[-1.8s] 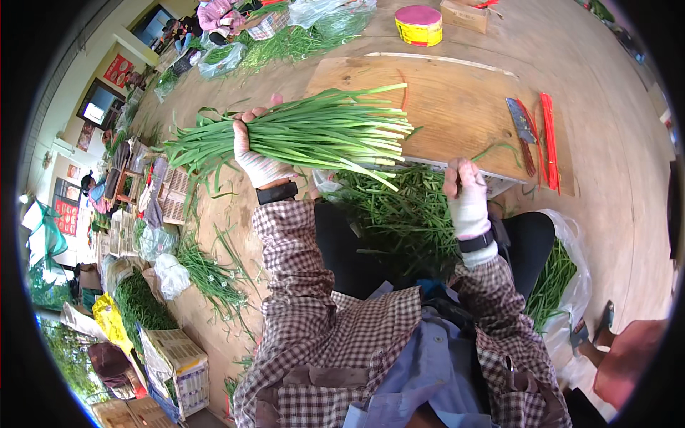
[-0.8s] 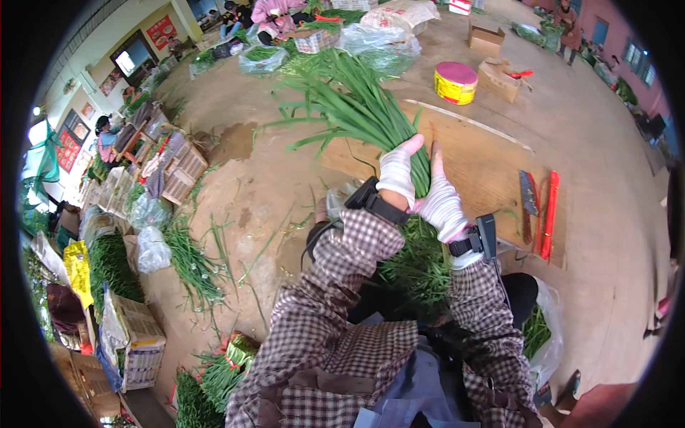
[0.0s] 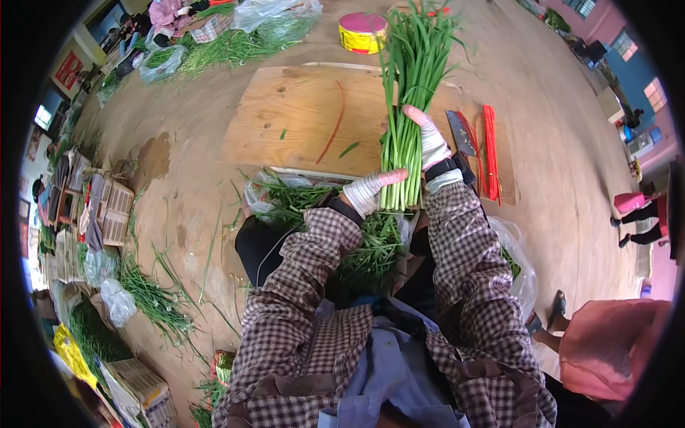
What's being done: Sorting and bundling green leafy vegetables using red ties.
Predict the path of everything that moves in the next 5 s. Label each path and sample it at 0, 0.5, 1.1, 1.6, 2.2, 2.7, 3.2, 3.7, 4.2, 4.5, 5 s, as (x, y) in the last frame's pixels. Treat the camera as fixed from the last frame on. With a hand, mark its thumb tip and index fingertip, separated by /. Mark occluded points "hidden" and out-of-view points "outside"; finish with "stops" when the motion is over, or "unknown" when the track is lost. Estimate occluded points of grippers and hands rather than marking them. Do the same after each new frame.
bunch of green garlic chives: (409, 112) (395, 145) (394, 38) (297, 118) (295, 118) (296, 123) (304, 117) (299, 120) stops
left hand: (404, 168)/(414, 167) (403, 189)/(406, 188) (393, 121)/(377, 86) (347, 171)/(340, 147) (330, 135)/(335, 102) (302, 138)/(310, 110) (300, 134)/(306, 105) (329, 118)/(329, 91) (475, 231)/(485, 218) (472, 241)/(476, 226) (472, 241)/(474, 227)
right hand: (409, 106)/(394, 111) (409, 180)/(408, 177) (374, 79)/(379, 60) (351, 123)/(343, 102) (353, 132)/(350, 107) (358, 179)/(362, 165) (508, 254)/(529, 249) (615, 289)/(633, 296) (464, 265)/(480, 261) (450, 243)/(471, 243) (452, 241)/(457, 244)

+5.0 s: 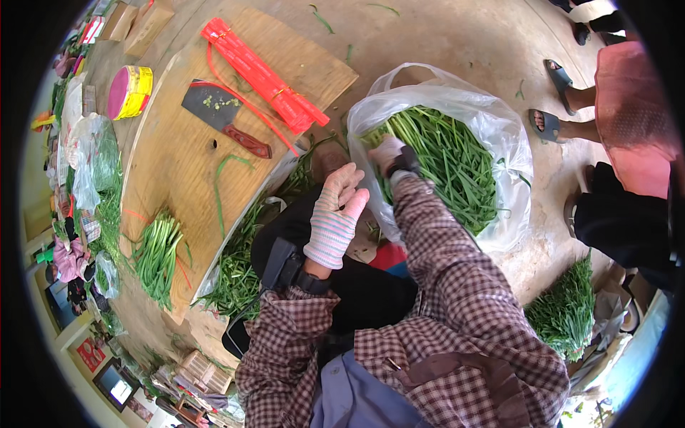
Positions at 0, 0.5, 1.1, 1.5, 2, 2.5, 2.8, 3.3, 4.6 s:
bunch of green garlic chives: hidden (432, 170) (415, 164) (410, 162) (427, 176) (483, 199) (507, 257) (561, 325) (49, 288)
left hand: (362, 190)/(351, 162) (405, 156)/(404, 145) (376, 136)/(389, 132) (386, 141)/(384, 139) (411, 159)/(418, 145) (405, 174)/(405, 157) (403, 163)/(409, 159) (412, 188)/(419, 173) (60, 297)/(43, 253)
right hand: (374, 147)/(384, 140) (429, 163)/(431, 130) (407, 161)/(409, 127) (395, 147)/(398, 131) (420, 160)/(425, 143) (542, 216)/(548, 200) (586, 303)/(590, 289) (613, 370)/(626, 350) (156, 316)/(47, 217)

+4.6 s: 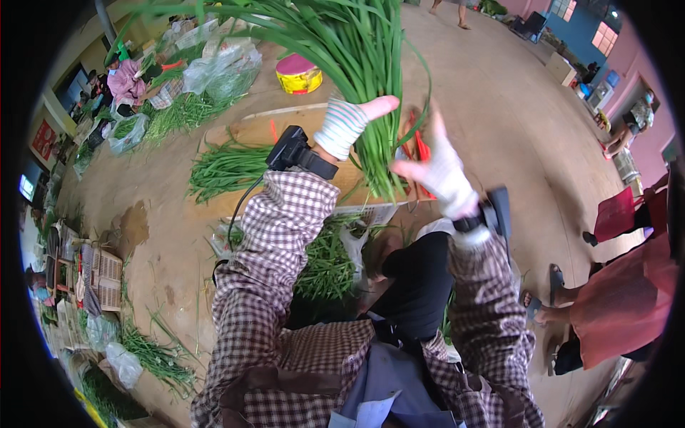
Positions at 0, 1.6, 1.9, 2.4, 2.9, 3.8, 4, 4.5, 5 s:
bunch of green garlic chives: (359, 75) (187, 185) (191, 202) (182, 222) (182, 223) (190, 221) (192, 219) (193, 223) (198, 224)
left hand: (393, 98)/(390, 80) (150, 164)/(160, 165) (148, 190)/(157, 189) (150, 209)/(161, 206) (148, 214)/(163, 205) (157, 206)/(168, 205) (158, 203)/(168, 202) (161, 205)/(174, 202) (167, 202)/(179, 200)
right hand: (393, 166)/(433, 101) (331, 232)/(331, 214) (269, 190)/(269, 189) (300, 171)/(287, 169) (347, 154)/(334, 149) (349, 173)/(342, 175) (281, 198)/(284, 194) (294, 190)/(302, 194) (269, 209)/(274, 203)

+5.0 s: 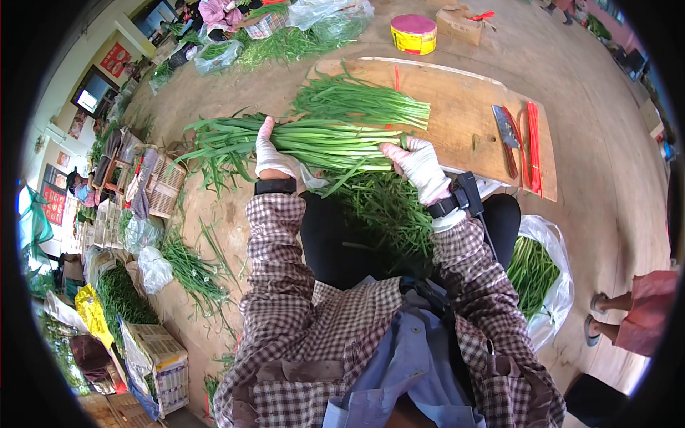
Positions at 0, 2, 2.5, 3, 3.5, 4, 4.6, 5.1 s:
bunch of green garlic chives: (296, 142) (238, 142) (334, 96) (350, 117) (333, 112) (334, 113) (332, 116) (322, 115)
left hand: (270, 112)/(282, 115) (214, 134)/(219, 113) (323, 91)/(353, 86) (299, 95)/(345, 76) (343, 84)/(356, 89) (340, 87)/(349, 88) (337, 92)/(351, 96) (331, 96)/(346, 92)
right hand: (383, 146)/(387, 143) (429, 228)/(427, 205) (349, 161)/(365, 100) (389, 181)/(355, 157) (399, 139)/(397, 114) (451, 116)/(450, 109) (487, 100)/(480, 89) (399, 144)/(402, 138)

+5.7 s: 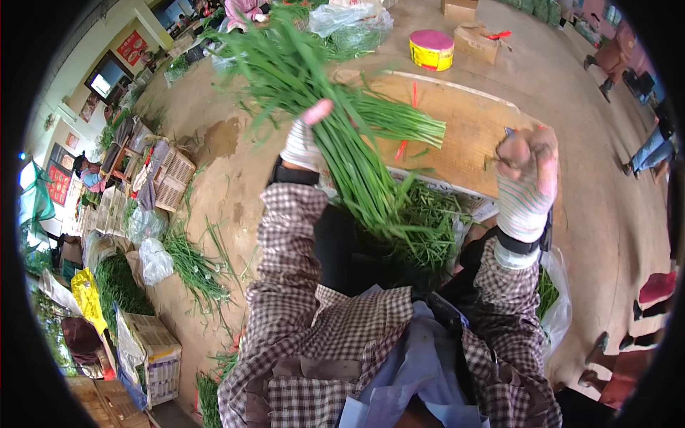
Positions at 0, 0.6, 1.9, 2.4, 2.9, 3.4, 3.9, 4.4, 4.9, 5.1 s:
bunch of green garlic chives: (330, 131) (280, 110) (267, 82) (278, 79) (286, 85) (296, 88) (289, 98) (290, 104) (288, 123) (284, 125)
left hand: (323, 98)/(340, 102) (246, 61)/(269, 69) (235, 43)/(242, 43) (225, 46)/(235, 44) (231, 60)/(242, 54) (239, 64)/(252, 58) (230, 75)/(243, 70) (230, 79)/(244, 74) (238, 96)/(250, 94) (227, 93)/(240, 92)
right hand: (546, 153)/(529, 146) (381, 186)/(362, 153) (405, 234)/(404, 223) (364, 160)/(377, 141) (381, 179)/(373, 183) (362, 131)/(359, 131) (396, 216)/(390, 214) (403, 133)/(402, 126) (405, 159)/(408, 152) (418, 180)/(422, 175)

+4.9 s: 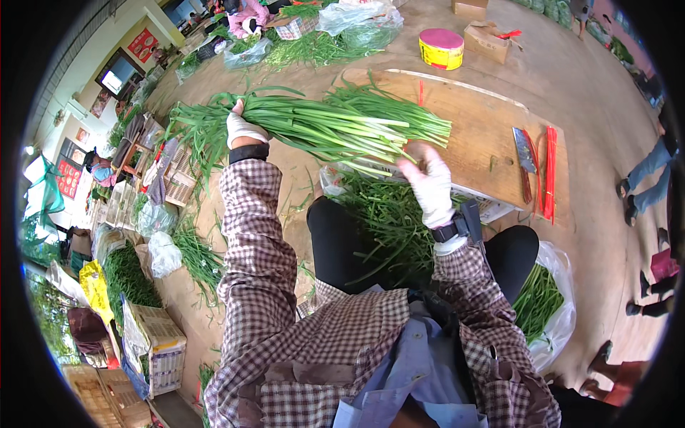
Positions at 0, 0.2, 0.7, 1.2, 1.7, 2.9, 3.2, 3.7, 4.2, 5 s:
bunch of green garlic chives: (291, 120) (286, 122) (226, 137) (273, 130) (274, 141) (276, 165) (284, 163) (288, 165) (287, 162) (253, 166)
left hand: (240, 94)/(253, 92) (229, 90)/(242, 89) (151, 115)/(162, 105) (211, 92)/(231, 91) (217, 104)/(236, 103) (224, 132)/(231, 133) (228, 132)/(234, 125) (231, 131)/(237, 132) (231, 124)/(245, 123) (199, 149)/(196, 122)
right hand: (407, 156)/(410, 149) (421, 178)/(425, 173) (417, 192)/(420, 185) (352, 159)/(362, 145) (386, 179)/(386, 174) (458, 188)/(453, 195) (383, 187)/(391, 182) (434, 182)/(417, 182) (382, 224)/(376, 216) (350, 195)/(361, 178)

